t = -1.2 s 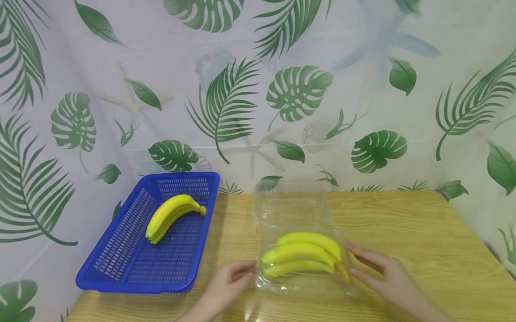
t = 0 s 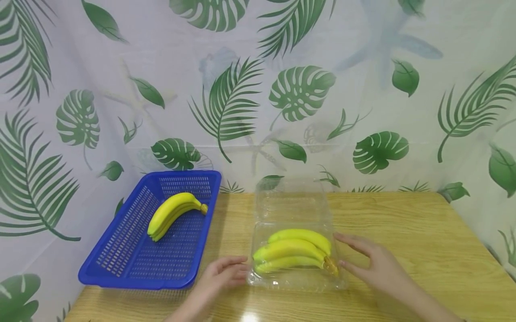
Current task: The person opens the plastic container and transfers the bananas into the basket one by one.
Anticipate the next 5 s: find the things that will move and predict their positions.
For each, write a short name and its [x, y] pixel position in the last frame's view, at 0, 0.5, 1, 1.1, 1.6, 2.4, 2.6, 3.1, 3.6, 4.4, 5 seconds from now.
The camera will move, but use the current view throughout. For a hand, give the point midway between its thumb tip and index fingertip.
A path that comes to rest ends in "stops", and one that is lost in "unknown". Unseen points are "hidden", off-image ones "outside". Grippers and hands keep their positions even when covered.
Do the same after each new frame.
left hand: [253, 254] [250, 256] [250, 261] [251, 263] [253, 267] [259, 270] [260, 270] [260, 269] [260, 270] [262, 271] [263, 274]
right hand: [336, 240] [330, 235] [315, 241] [312, 242] [299, 252] [282, 267] [277, 267] [266, 266] [260, 267] stops

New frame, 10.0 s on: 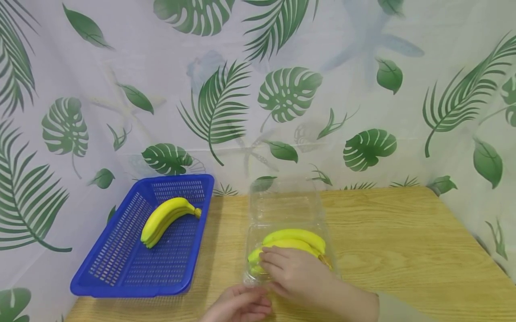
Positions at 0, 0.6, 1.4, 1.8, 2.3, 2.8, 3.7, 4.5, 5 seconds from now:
left hand: [275, 281] [284, 282] [301, 288] [310, 288] [317, 287] [324, 282] [328, 276] stops
right hand: [271, 264] [285, 257] [310, 245] [321, 248] [329, 253] [332, 255] [332, 259] [329, 263] [326, 260]

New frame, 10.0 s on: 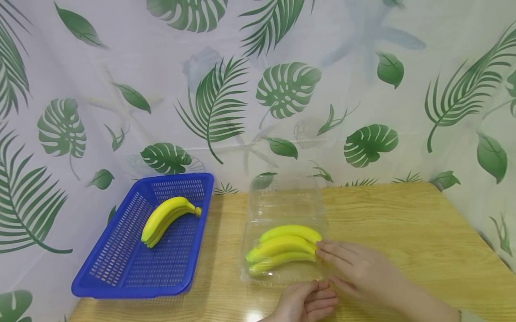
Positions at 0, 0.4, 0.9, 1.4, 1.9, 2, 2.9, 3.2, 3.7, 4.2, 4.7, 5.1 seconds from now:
clear plastic clamshell container: [285, 251] [286, 250] [286, 249] [286, 248] [286, 245] [286, 244] [287, 239] [287, 237] [287, 234] stops
left hand: [328, 272] [328, 271] [329, 272] [329, 272] [328, 272] [328, 272] [328, 273] [327, 273] [326, 274] [327, 276] [329, 281] [334, 284]
right hand: [324, 256] [324, 249] [321, 239] [322, 230] [320, 214] [319, 213] [318, 191] [318, 184] [319, 179] stops

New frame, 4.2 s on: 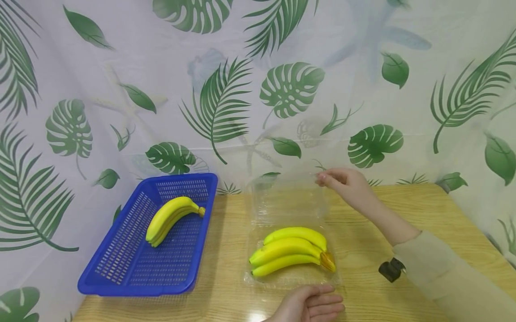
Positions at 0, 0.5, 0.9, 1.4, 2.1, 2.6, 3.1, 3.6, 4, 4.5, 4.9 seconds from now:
left hand: [331, 277] [333, 282] [337, 285] [332, 267] [306, 242] [289, 229] [278, 220] [275, 217] [279, 222] [286, 230] [288, 234]

